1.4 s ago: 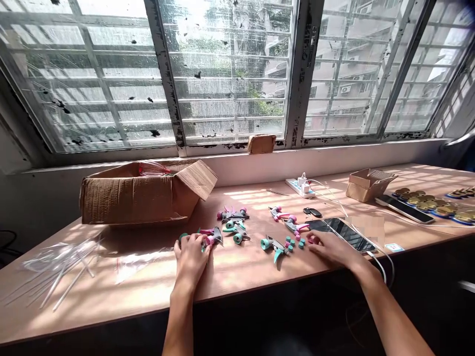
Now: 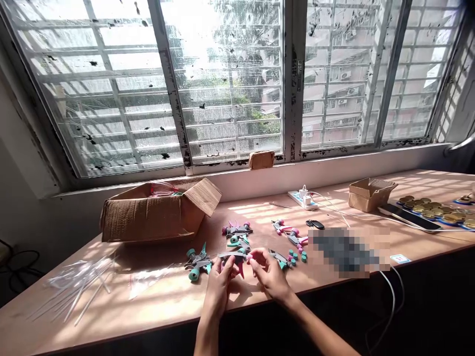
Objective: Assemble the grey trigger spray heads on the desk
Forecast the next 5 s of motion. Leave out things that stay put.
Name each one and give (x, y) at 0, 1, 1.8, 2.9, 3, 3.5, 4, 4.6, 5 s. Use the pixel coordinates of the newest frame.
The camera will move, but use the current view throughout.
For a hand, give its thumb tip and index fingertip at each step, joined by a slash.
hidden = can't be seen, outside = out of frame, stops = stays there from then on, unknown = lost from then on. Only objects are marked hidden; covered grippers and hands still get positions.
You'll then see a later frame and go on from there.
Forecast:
left hand: (234, 257)/(230, 266) (243, 262)/(241, 264) (242, 260)/(239, 263) (243, 261)/(240, 266) (244, 262)/(240, 266) (243, 262)/(241, 266) (244, 262)/(241, 268) (245, 263)/(242, 269) (236, 257)/(235, 275)

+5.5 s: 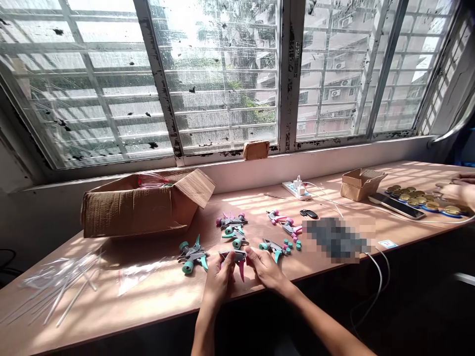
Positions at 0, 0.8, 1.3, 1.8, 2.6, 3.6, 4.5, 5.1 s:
grey spray head with pink trigger: (235, 257) (236, 256) (239, 261) (237, 257) (238, 254) (281, 219) stops
grey spray head with teal trigger: (194, 257) (194, 257) (194, 257) (194, 257) (194, 257) (194, 257) (233, 249) (234, 252)
left hand: (235, 252)/(235, 265) (234, 250)/(233, 264) (239, 254)/(235, 269) (234, 250)/(230, 267) (237, 253)/(238, 255) (229, 250)/(231, 247) (239, 256)/(228, 246) unknown
right hand: (247, 247)/(251, 267) (245, 249)/(247, 264) (246, 250)/(251, 264) (241, 257)/(244, 263) (250, 245)/(253, 264) (287, 234)/(282, 232) (254, 244)/(250, 243) (250, 254)/(249, 251)

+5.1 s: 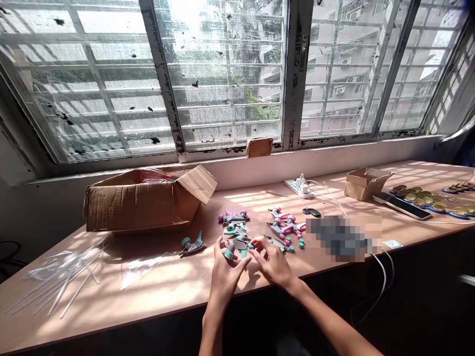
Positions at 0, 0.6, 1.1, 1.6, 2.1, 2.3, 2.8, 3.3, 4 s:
right hand: (252, 251)/(251, 248) (249, 250)/(247, 252) (252, 253)/(249, 252) (248, 251)/(248, 251) (252, 246)/(254, 264) (249, 250)/(250, 255) (248, 252)/(250, 257) (247, 254)/(253, 259) (250, 248)/(256, 266)

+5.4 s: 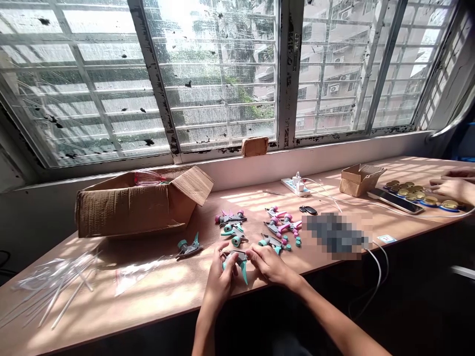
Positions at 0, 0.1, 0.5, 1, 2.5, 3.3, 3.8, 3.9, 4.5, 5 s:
grey spray head with teal trigger: (237, 255) (237, 256) (238, 256) (235, 255) (262, 210) stops
small teal nozzle cap: (249, 255) (249, 256) (250, 254) (247, 253) (252, 207) stops
grey spray head with teal trigger: (189, 249) (189, 249) (189, 249) (189, 249) (191, 249) (212, 250) (230, 246) (230, 246) (229, 250) (227, 250)
small teal nozzle cap: hidden hidden hidden hidden hidden (271, 231) (245, 244) (246, 243) (245, 247) (243, 247)
left hand: (236, 253)/(231, 244) (235, 253)/(231, 244) (236, 254)/(231, 244) (237, 254)/(230, 243) (207, 253)/(203, 246) (213, 255)/(209, 253) (216, 247)/(225, 245) (215, 247)/(225, 245) (231, 252)/(227, 248) (229, 251)/(225, 247)
right hand: (244, 252)/(249, 264) (246, 250)/(250, 268) (244, 255)/(251, 265) (246, 251)/(253, 268) (288, 233)/(280, 232) (273, 231)/(269, 232) (244, 249)/(242, 243) (245, 248)/(242, 243) (244, 250)/(240, 247) (260, 257)/(259, 239)

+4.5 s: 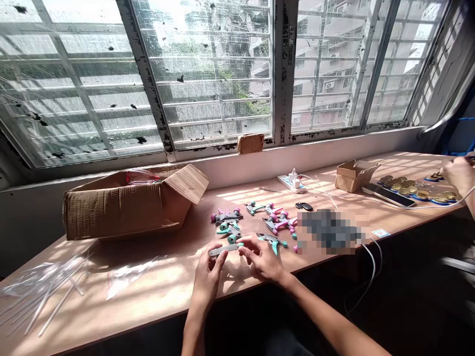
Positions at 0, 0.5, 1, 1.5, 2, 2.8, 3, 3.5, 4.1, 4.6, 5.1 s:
grey spray head with teal trigger: (223, 250) (221, 250) (224, 250) (226, 252) (232, 256) stops
small teal nozzle cap: (240, 246) (239, 246) (242, 247) (244, 251) (248, 259) stops
left hand: (226, 251)/(223, 247) (224, 251)/(221, 247) (226, 251)/(222, 246) (228, 253)/(225, 247) (232, 257)/(230, 250) (233, 259)/(229, 249) (232, 258)/(228, 248) (232, 258)/(228, 249) (234, 261)/(232, 252) stops
right hand: (239, 249)/(235, 246) (256, 256)/(255, 238) (300, 257)/(294, 254) (259, 254)/(256, 241) (248, 256)/(249, 266) (246, 258)/(247, 263) (246, 258)/(246, 262) (244, 263)/(244, 258) (245, 260)/(246, 259) (244, 264)/(246, 262) (247, 260)/(246, 259)

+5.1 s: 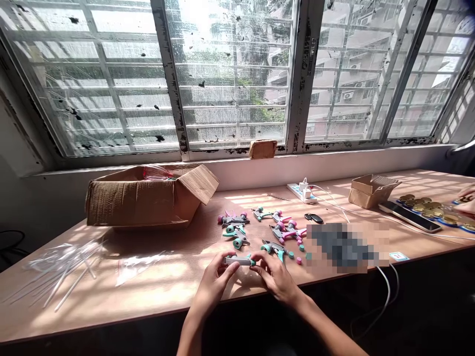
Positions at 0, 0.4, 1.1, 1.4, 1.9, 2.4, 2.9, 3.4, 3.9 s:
grey spray head with teal trigger: (237, 261) (238, 257) (233, 246) (254, 256) (237, 257) (236, 256) (242, 258) (248, 252) (244, 256)
small teal nozzle cap: (253, 263) (254, 259) (250, 243) (277, 258) (260, 255) (261, 250) (268, 256) (268, 251) (268, 258)
left hand: (238, 264)/(237, 255) (237, 261)/(236, 260) (232, 248)/(232, 252) (245, 256)/(248, 261) (232, 258)/(235, 263) (232, 260)/(231, 269) (236, 259)/(239, 265) (243, 253)/(245, 261) (236, 253)/(241, 261)
right hand: (252, 264)/(250, 263) (252, 264)/(251, 259) (250, 247)/(252, 238) (262, 235)/(256, 232) (259, 264)/(254, 240) (263, 253)/(260, 237) (265, 259)/(256, 241) (269, 241)/(257, 236) (265, 266)/(260, 259)

